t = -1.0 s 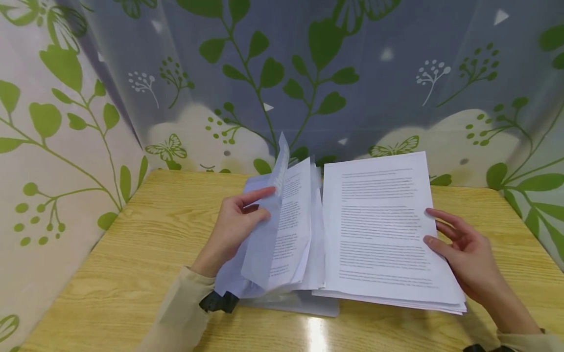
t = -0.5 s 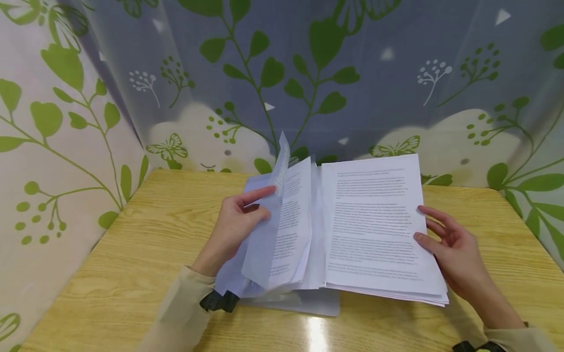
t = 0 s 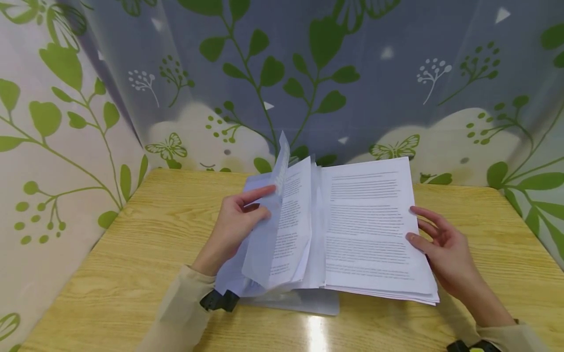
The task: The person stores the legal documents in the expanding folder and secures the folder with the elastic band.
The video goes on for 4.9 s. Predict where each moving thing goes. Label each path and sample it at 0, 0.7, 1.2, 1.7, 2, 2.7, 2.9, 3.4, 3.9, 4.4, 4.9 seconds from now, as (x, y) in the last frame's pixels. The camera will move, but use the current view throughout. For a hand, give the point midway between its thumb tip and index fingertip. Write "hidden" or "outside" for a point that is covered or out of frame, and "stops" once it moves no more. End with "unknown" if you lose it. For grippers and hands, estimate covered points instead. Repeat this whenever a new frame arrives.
stack of printed white documents: (371, 228) (363, 228) (361, 227) (356, 227) (355, 228) (348, 229) (347, 229) (344, 228) (341, 229) (339, 229) (337, 231)
right hand: (401, 219) (389, 214) (384, 212) (376, 211) (372, 211) (360, 212) (358, 213) (353, 212) (347, 212) (341, 211) (338, 211)

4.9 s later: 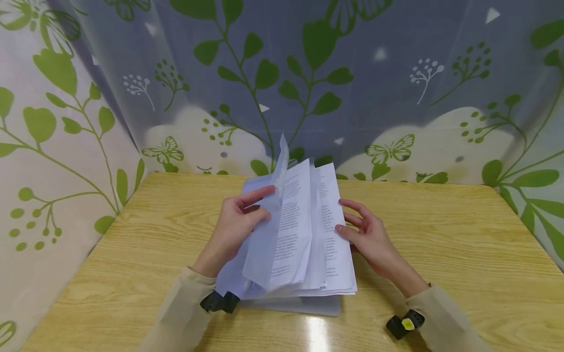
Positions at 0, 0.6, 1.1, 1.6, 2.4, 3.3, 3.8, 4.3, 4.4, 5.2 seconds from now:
stack of printed white documents: (334, 232) (332, 234) (331, 235) (329, 235) (326, 237) (322, 240) hidden hidden hidden hidden
left hand: (272, 200) (273, 200) (272, 199) (272, 199) (272, 199) (275, 201) (285, 205) (294, 210) (295, 212) (306, 220)
right hand: (335, 212) (334, 210) (335, 212) (332, 213) (328, 213) (326, 215) (332, 220) (342, 221) (345, 220) (357, 227)

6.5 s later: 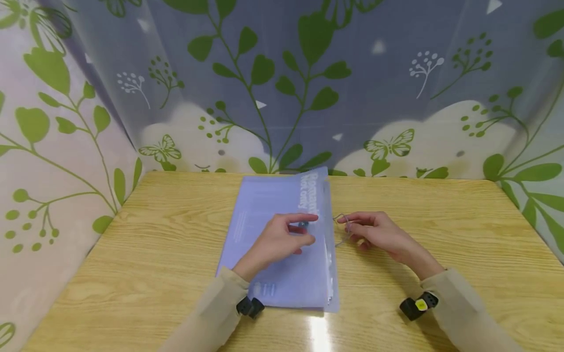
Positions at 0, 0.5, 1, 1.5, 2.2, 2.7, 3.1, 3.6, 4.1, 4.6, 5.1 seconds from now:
left hand: (314, 228) (299, 237) (289, 246) stops
right hand: (340, 222) (336, 220) (329, 221) (318, 224) (310, 227) (308, 228) stops

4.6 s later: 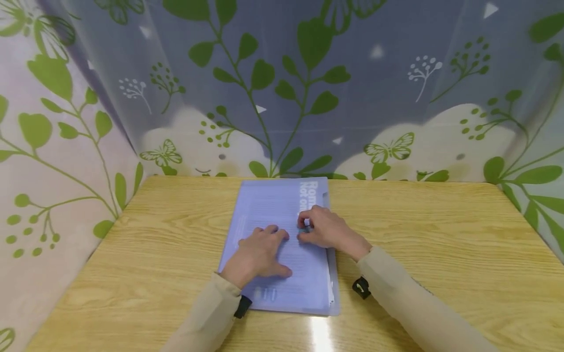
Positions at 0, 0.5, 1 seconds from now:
right hand: (301, 231) (304, 231) (316, 233)

